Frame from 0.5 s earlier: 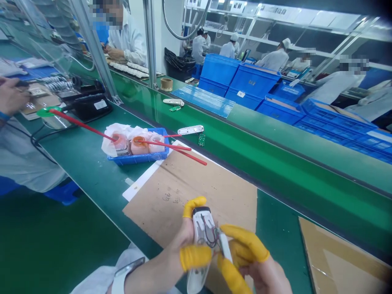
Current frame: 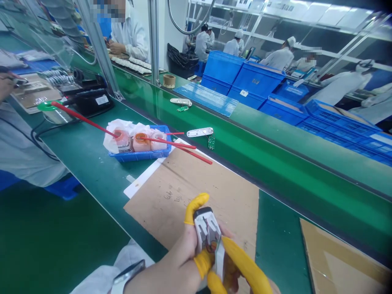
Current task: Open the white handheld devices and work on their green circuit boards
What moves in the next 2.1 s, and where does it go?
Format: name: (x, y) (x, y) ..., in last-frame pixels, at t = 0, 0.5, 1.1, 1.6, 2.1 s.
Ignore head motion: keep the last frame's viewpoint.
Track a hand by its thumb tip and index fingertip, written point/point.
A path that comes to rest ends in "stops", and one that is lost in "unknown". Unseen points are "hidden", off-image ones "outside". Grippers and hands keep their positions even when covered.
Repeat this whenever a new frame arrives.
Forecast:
white handheld device with green circuit board: (208, 243) (204, 248) (210, 258) (214, 250) (240, 238)
left hand: (207, 233)/(228, 238) (196, 216)/(219, 225) (209, 210)/(223, 221) (216, 206)/(223, 220) (248, 224)/(251, 234)

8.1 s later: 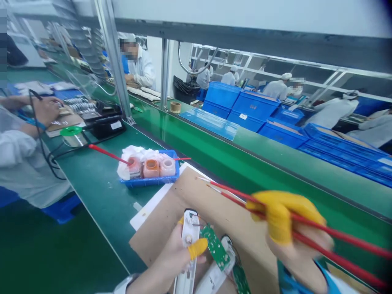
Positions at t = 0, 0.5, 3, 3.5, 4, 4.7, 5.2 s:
pair of red applicator brushes: (288, 223) (156, 152) (162, 176) stops
white handheld device with green circuit board: (189, 252) hidden outside outside outside outside outside
right hand: (261, 205)/(253, 206) (149, 161)/(153, 164) unknown

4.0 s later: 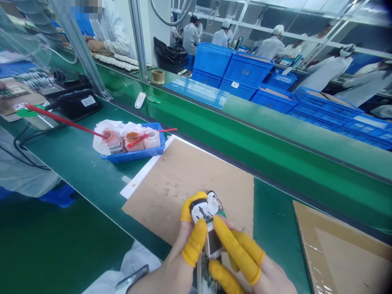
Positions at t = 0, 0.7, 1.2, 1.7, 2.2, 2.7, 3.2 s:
white handheld device with green circuit board: (207, 243) (219, 253) (224, 254) (249, 233) (248, 144) (273, 146) (273, 146)
white handheld device with green circuit board: (213, 202) hidden hidden hidden (207, 214) (218, 219) (217, 251)
left hand: (194, 210)/(211, 202) (204, 207)/(231, 214) (218, 206)/(223, 215) (231, 218)/(230, 211) (214, 204)/(207, 211) (224, 207)/(220, 232) (234, 223)/(229, 233)

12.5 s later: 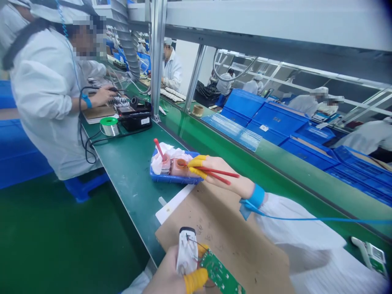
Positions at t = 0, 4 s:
pair of red applicator brushes: (211, 172) (222, 171)
white handheld device with green circuit board: (187, 257) outside
left hand: (203, 265)/(195, 248) outside
right hand: (191, 172)/(187, 170) outside

